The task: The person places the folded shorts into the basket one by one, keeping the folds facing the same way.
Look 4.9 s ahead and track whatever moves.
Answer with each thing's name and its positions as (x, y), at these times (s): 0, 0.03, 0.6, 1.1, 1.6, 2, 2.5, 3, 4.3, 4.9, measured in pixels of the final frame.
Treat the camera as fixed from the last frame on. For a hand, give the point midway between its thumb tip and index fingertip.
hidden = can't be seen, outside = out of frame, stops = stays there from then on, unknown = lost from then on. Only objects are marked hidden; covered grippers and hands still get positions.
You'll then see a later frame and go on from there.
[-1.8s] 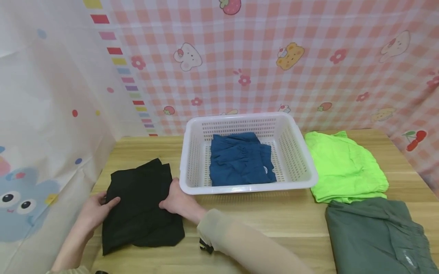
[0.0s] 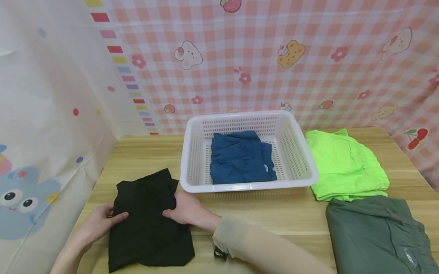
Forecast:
black folded shorts: (149, 221) (149, 222) (162, 229) (173, 232) (188, 233) (196, 237) (207, 239) (218, 237) (230, 230) (232, 224)
left hand: (132, 204) (132, 204) (144, 214) (153, 217) (166, 221) (173, 224) (183, 227) (194, 226) (203, 224) (201, 218)
right hand: (171, 204) (172, 204) (185, 215) (195, 219) (207, 218) (214, 222) (226, 225) (235, 222) (249, 218) (254, 214)

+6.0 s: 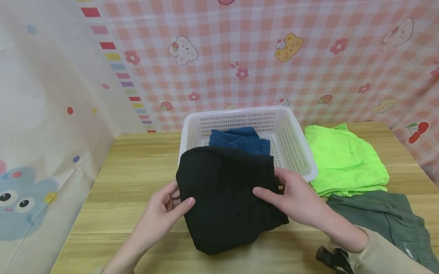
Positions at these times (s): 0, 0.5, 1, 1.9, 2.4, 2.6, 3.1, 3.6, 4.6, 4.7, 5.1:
black folded shorts: (230, 198) (229, 186) (225, 178) (224, 154) (224, 139) (225, 136) (227, 132) (232, 131) (235, 129) stops
left hand: (197, 190) (196, 180) (192, 172) (188, 146) (189, 133) (190, 129) (192, 125) (197, 124) (203, 122) stops
right hand: (262, 189) (261, 181) (256, 172) (242, 143) (246, 129) (244, 125) (246, 122) (250, 121) stops

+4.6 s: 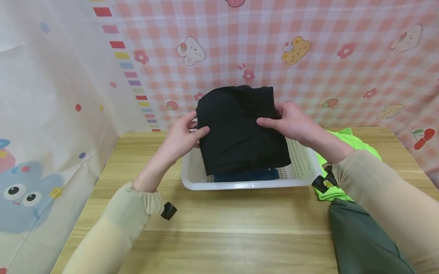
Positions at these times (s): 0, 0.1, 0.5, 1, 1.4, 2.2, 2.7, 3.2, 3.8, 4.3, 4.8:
black folded shorts: (241, 130) (240, 130) (241, 132) (242, 138) (242, 138) (244, 147) (245, 149) (245, 152) stops
left hand: (209, 122) (209, 122) (210, 122) (210, 126) (209, 125) (212, 134) (214, 138) (214, 134) (216, 140) (217, 144) (218, 147)
right hand: (256, 122) (255, 121) (255, 121) (251, 125) (249, 125) (254, 136) (258, 137) (259, 142) (260, 149) (262, 150) (262, 152)

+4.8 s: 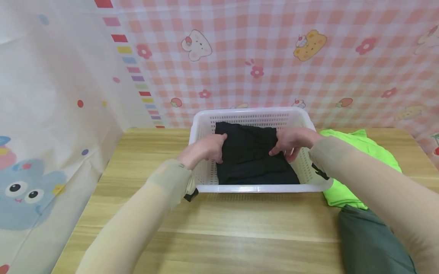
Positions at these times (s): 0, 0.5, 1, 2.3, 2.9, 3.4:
left hand: (223, 146) (224, 147) (225, 148) (246, 147) (257, 161) (273, 175)
right hand: (269, 153) (270, 155) (271, 155) (299, 152) (318, 166) (335, 175)

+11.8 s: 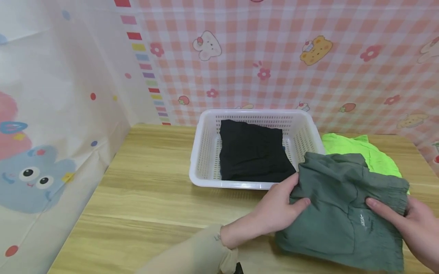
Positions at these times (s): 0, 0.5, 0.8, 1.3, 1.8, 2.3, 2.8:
gray-green folded shorts: (344, 210) (318, 193) (303, 185) (290, 178) (284, 166) (283, 156) (283, 144)
left hand: (306, 185) (282, 171) (268, 166) (257, 160) (252, 149) (251, 139) (250, 131)
right hand: (359, 187) (331, 177) (317, 168) (306, 161) (300, 150) (298, 139) (298, 127)

